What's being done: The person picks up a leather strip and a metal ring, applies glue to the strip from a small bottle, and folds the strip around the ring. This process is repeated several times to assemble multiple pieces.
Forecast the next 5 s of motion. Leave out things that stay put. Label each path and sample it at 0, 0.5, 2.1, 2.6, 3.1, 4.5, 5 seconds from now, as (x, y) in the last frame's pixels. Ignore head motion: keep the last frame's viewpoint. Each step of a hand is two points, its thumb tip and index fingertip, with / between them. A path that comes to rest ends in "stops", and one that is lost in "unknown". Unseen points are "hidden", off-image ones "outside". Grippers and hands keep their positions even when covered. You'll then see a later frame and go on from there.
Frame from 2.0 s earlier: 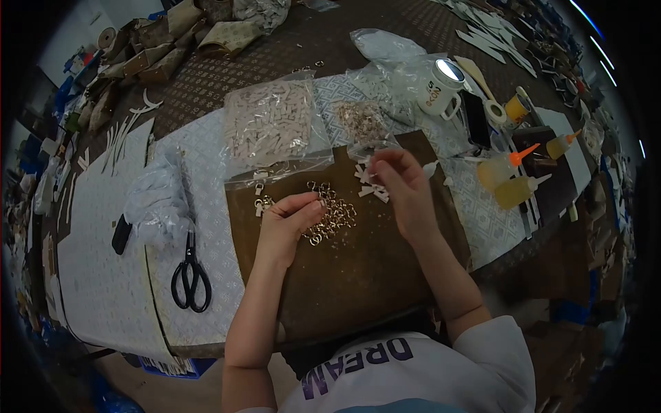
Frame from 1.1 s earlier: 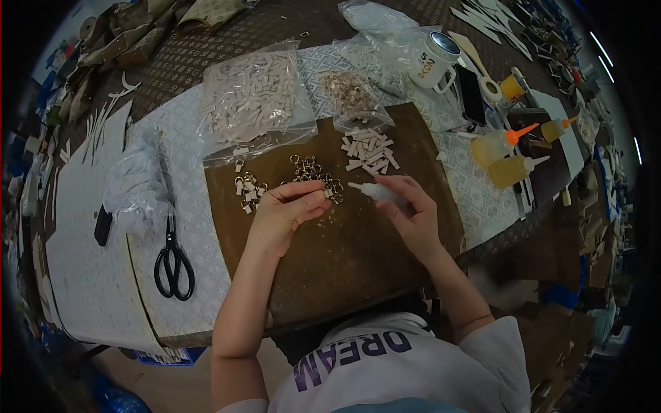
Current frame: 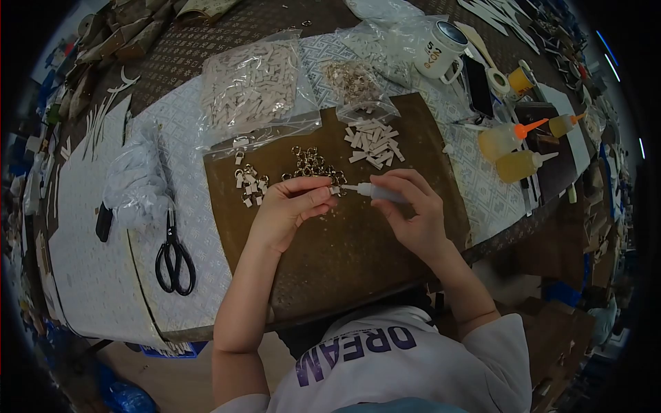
small white glue bottle: (380, 192) (373, 193) (372, 190) (369, 190) (374, 188) (422, 122) (420, 125)
gold ring with folded leather strip: (335, 190) (334, 190) (332, 186) (332, 186) (333, 186) (329, 187) (315, 181)
left hand: (322, 189)/(327, 180) (322, 190)/(325, 180) (317, 187)/(322, 176) (319, 187)/(323, 178) (320, 187)/(324, 177) (321, 187)/(315, 182) (309, 182)/(292, 188)
right hand: (381, 201)/(379, 179) (376, 201)/(372, 180) (371, 199)/(368, 181) (367, 200)/(365, 179) (373, 196)/(372, 175) (413, 129)/(423, 113) (364, 158)/(366, 152)

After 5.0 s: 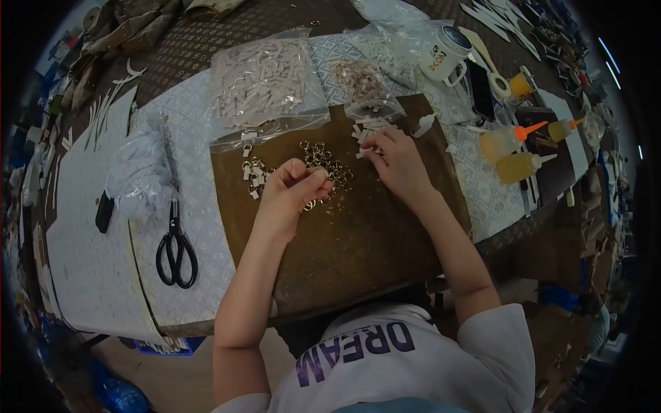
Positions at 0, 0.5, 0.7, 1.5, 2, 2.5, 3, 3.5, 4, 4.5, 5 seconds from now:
gold ring with folded leather strip: (325, 172) (324, 171) (321, 167) (314, 164) (315, 165) (311, 158) (319, 160) (324, 160) hidden hidden hidden
beige leather strip: (362, 153) (351, 129) (333, 137) (330, 145) (334, 145) (320, 153) (330, 146) (340, 140) (349, 134) (330, 142) (329, 147)
left hand: (319, 174)/(302, 178) (317, 172)/(292, 185) (315, 169)/(290, 185) (308, 164)/(284, 180) (310, 166)/(285, 182) (305, 158)/(305, 153) (312, 167)/(316, 157) (313, 170)/(317, 160) (266, 159)/(268, 147) (290, 172)/(292, 163) (294, 173)/(298, 165)
right hand: (372, 153)/(373, 148) (355, 140)/(357, 134) (341, 141)/(342, 136) (339, 146)/(331, 144) (342, 145)/(334, 144) (330, 159)/(325, 154) (327, 167)/(329, 164) (327, 169)/(328, 168) (353, 137)/(349, 139) (342, 143)/(330, 137) (337, 151)/(330, 144)

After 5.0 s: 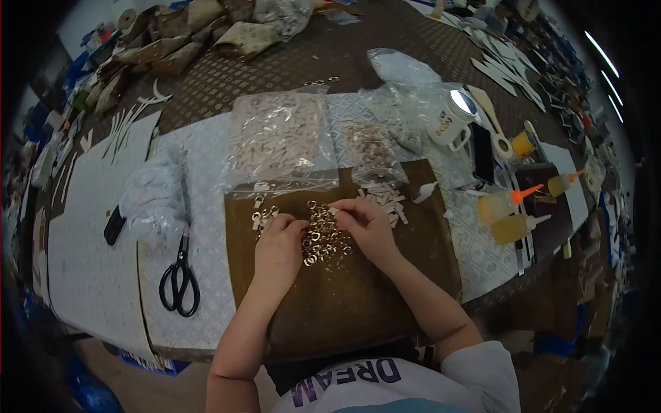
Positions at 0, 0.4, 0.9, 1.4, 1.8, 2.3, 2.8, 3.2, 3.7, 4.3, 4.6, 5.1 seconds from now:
small white glue bottle: (426, 192) (426, 192) (426, 192) (426, 192) (426, 192) (426, 192) (426, 192) (426, 192) (426, 192) (423, 191) (418, 215) (384, 261)
beige leather strip: (334, 211) (328, 216) (323, 226) (327, 230) (325, 227) (328, 227) (321, 224) (322, 226) (321, 226) (338, 241) (341, 245) (348, 252)
gold metal ring: hidden hidden (318, 228) (325, 230) (323, 229) (326, 229) (319, 224) (320, 227) (317, 224) (335, 240) (338, 244) (344, 252)
left hand: (300, 232)/(304, 225) (300, 231)/(304, 227) (313, 226)/(316, 219) (318, 229)/(323, 220) (319, 232)/(320, 222) (322, 233)/(323, 223) (311, 225)/(311, 217) (313, 228)/(314, 220) (312, 229)/(313, 219) (327, 242)/(329, 233) (330, 245)/(333, 236) (336, 250)/(340, 243)
right hand: (341, 216)/(335, 208) (336, 219)/(336, 214) (331, 227)/(326, 223) (336, 231)/(335, 227) (333, 235)/(333, 230) (333, 233)/(337, 230) (336, 224)/(329, 221) (333, 229)/(327, 225) (408, 203)/(423, 190) (417, 196)/(426, 187) (413, 225)/(418, 210) (380, 271)/(388, 250)

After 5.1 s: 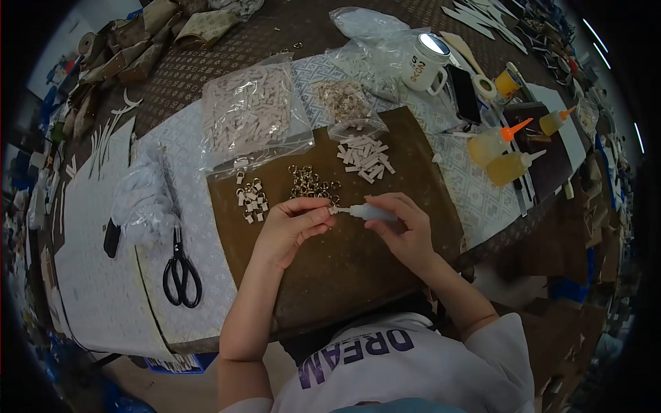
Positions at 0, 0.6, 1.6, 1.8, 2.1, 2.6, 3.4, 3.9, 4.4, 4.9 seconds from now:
small white glue bottle: (372, 213) (371, 212) (417, 168) (421, 158) (420, 141) (413, 142) (408, 145) stops
beige leather strip: (334, 210) (331, 208) (333, 211) (333, 212) (332, 211) (332, 211) (315, 200) (304, 195) (302, 194) (299, 188)
left hand: (320, 209)/(324, 201) (321, 208)/(324, 200) (325, 211)/(326, 203) (325, 212)/(326, 204) (325, 212)/(326, 204) (324, 210)/(310, 208) (310, 201)/(290, 208) (301, 197)/(278, 208) (298, 195)/(275, 208) (295, 190)/(271, 207)
right hand: (370, 224)/(373, 200) (371, 221)/(371, 199) (414, 177)/(413, 158) (415, 167)/(420, 149) (413, 149)/(419, 135) (407, 151)/(413, 136) (374, 173)/(378, 170) (356, 172)/(358, 166) (346, 159)/(348, 154) (329, 157)/(325, 157)

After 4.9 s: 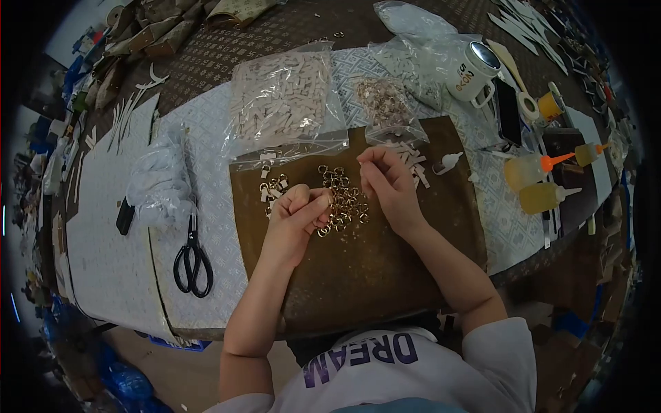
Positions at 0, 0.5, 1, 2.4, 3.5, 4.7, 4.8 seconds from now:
left hand: (324, 199)/(296, 213) (322, 194)/(316, 194) (324, 199)/(325, 190) (324, 194)/(332, 186) (322, 190)/(335, 183) (317, 192)/(314, 179) (320, 194)/(318, 182)
right hand: (366, 166)/(361, 165) (343, 191)/(339, 184) (339, 201)/(344, 199) (339, 205)/(351, 208) (347, 192)/(357, 201) (343, 192)/(339, 186) (339, 202)/(341, 191)

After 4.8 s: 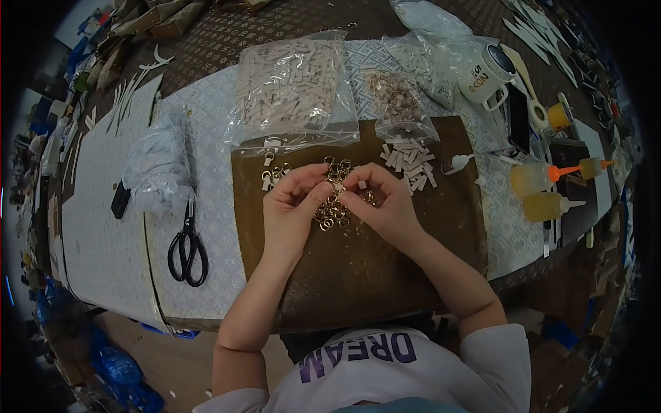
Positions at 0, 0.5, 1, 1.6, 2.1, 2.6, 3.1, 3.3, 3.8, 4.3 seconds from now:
beige leather strip: hidden hidden (372, 155) (345, 161) (350, 162) (354, 160) (359, 159) (385, 137) (356, 160) (346, 176)
pile of gold rings: (337, 201) (337, 201) (337, 201) (348, 195) (355, 196) (383, 209) (365, 224) stops
left hand: (327, 187)/(326, 174) (335, 196)/(336, 184) (289, 168)/(284, 157) (342, 197)/(340, 160) (365, 209)/(341, 156) (389, 217)/(389, 193) (344, 177)/(352, 170) (360, 196)/(360, 183) (337, 181)/(341, 171) (328, 177)/(335, 165)
right hand: (346, 196)/(349, 185) (347, 199)/(352, 195) (374, 164)/(369, 151) (358, 174)/(353, 167) (357, 167)/(355, 165) (384, 144)/(370, 146) (373, 156)/(359, 157) (391, 145)/(379, 143) (367, 162)/(363, 160) (360, 173)/(355, 169)

